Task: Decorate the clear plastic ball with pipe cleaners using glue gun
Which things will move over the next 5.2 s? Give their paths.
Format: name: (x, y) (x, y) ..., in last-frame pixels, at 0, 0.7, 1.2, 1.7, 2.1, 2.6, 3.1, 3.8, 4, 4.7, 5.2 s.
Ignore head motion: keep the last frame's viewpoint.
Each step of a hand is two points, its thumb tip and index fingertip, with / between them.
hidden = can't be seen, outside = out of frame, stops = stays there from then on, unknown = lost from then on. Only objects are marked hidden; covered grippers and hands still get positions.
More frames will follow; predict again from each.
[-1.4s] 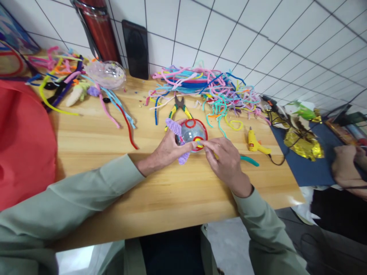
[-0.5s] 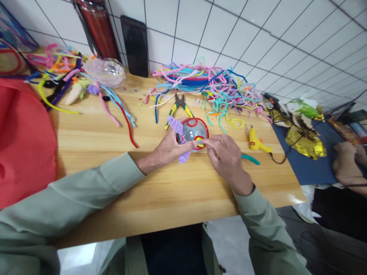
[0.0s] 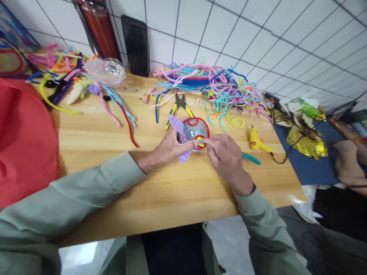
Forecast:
yellow pipe cleaner: (202, 142) (203, 142) (211, 145) (212, 146) (211, 147) (212, 147) (213, 148) (213, 148) (213, 148) (206, 144) (206, 145)
left hand: (200, 143)/(193, 122) (203, 144)/(194, 123) (207, 142)/(201, 130) (206, 140)/(199, 128) (202, 135)/(197, 125) (205, 140)/(198, 127) (205, 148)/(200, 127) (203, 146)/(199, 127) (206, 147)/(201, 128) (202, 143)/(196, 126) (203, 143)/(196, 127)

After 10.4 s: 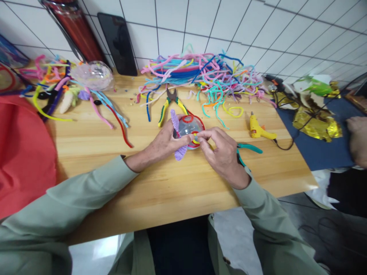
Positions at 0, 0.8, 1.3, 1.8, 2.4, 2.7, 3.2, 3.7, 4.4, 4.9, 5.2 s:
left hand: (195, 136)/(189, 120) (195, 136)/(189, 121) (193, 136)/(189, 120) (194, 136)/(189, 119) (194, 136)/(189, 120) (194, 136)/(189, 120) (195, 136)/(190, 121) (196, 133)/(188, 121) (194, 131)/(188, 120) (191, 130)/(189, 120) (196, 134)/(190, 121)

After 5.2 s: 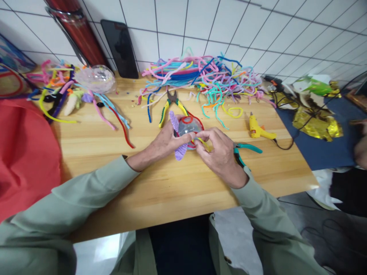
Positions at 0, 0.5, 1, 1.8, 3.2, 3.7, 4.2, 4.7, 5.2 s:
clear plastic ball with red trim and purple fins: (188, 131) (188, 132) (187, 131) (184, 131) (180, 130) stops
yellow pipe cleaner: (202, 142) (202, 142) (195, 139) (191, 137) (187, 138) (187, 138) (187, 139) (187, 139) (190, 137)
left hand: (196, 135)/(190, 122) (196, 137)/(187, 121) (191, 134)/(182, 120) (173, 116)/(176, 125) (184, 138)/(187, 124) (183, 139)/(186, 124) (180, 139)/(185, 125) (183, 141)/(185, 126) (182, 135)/(183, 123)
right hand: (197, 138)/(195, 139) (197, 139)/(195, 139) (199, 138)/(194, 140) (195, 140)/(192, 138) (195, 139)/(185, 139) (195, 139)/(183, 139) (193, 138)/(186, 141) (193, 139)/(185, 141) (194, 137)/(187, 138)

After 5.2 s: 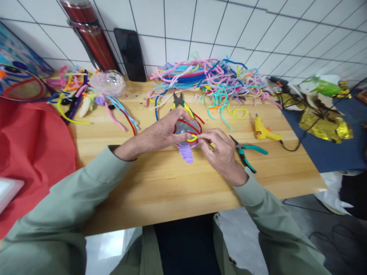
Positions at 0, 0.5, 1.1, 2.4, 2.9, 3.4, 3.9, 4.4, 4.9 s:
clear plastic ball with red trim and purple fins: (187, 131) (187, 132) (187, 132) (188, 133) (189, 133) (188, 134) (187, 134) (186, 132) (196, 114)
yellow pipe cleaner: (197, 138) (196, 137) (196, 138) (198, 140) (202, 143) (203, 143) (196, 141) (213, 132) (234, 97)
left hand: (189, 136)/(190, 125) (194, 134)/(195, 127) (192, 140)/(192, 125) (193, 140)/(193, 126) (194, 141)/(192, 125) (193, 141)/(190, 121) (194, 141)/(191, 126) (193, 136)/(188, 122) (208, 116)/(195, 97)
right hand: (201, 138)/(194, 139) (201, 137)/(194, 139) (203, 138)/(195, 139) (201, 139)/(196, 141) (201, 139)/(196, 143) (202, 141)/(197, 143) (201, 138)/(194, 141) (248, 128)/(250, 117) (265, 141)/(265, 132)

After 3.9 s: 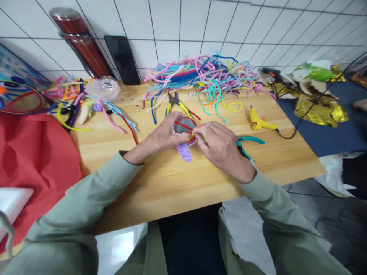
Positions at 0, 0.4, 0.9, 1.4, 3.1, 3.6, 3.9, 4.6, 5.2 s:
clear plastic ball with red trim and purple fins: (184, 131) (183, 129) (189, 110) (217, 90) hidden (232, 110) (235, 112) (235, 116) (219, 101)
yellow pipe cleaner: (193, 136) (209, 126) (223, 90) (262, 40) hidden (294, 123) (297, 127) (290, 137) (270, 100)
teal-handled pliers: (241, 142) (241, 142) (241, 142) (240, 143) (270, 125) (265, 133) (265, 135) (260, 133) (250, 140)
left hand: (191, 137)/(187, 123) (190, 132)/(184, 119) (201, 110)/(188, 94) (226, 81)/(208, 70) unknown
right hand: (197, 133)/(191, 137) (242, 119)/(243, 108) (262, 132)/(262, 123) (240, 148)/(246, 135) (252, 133)/(256, 110) (252, 137)/(253, 116) (251, 139)/(255, 116) (249, 134)/(246, 126) (242, 145)/(243, 133)

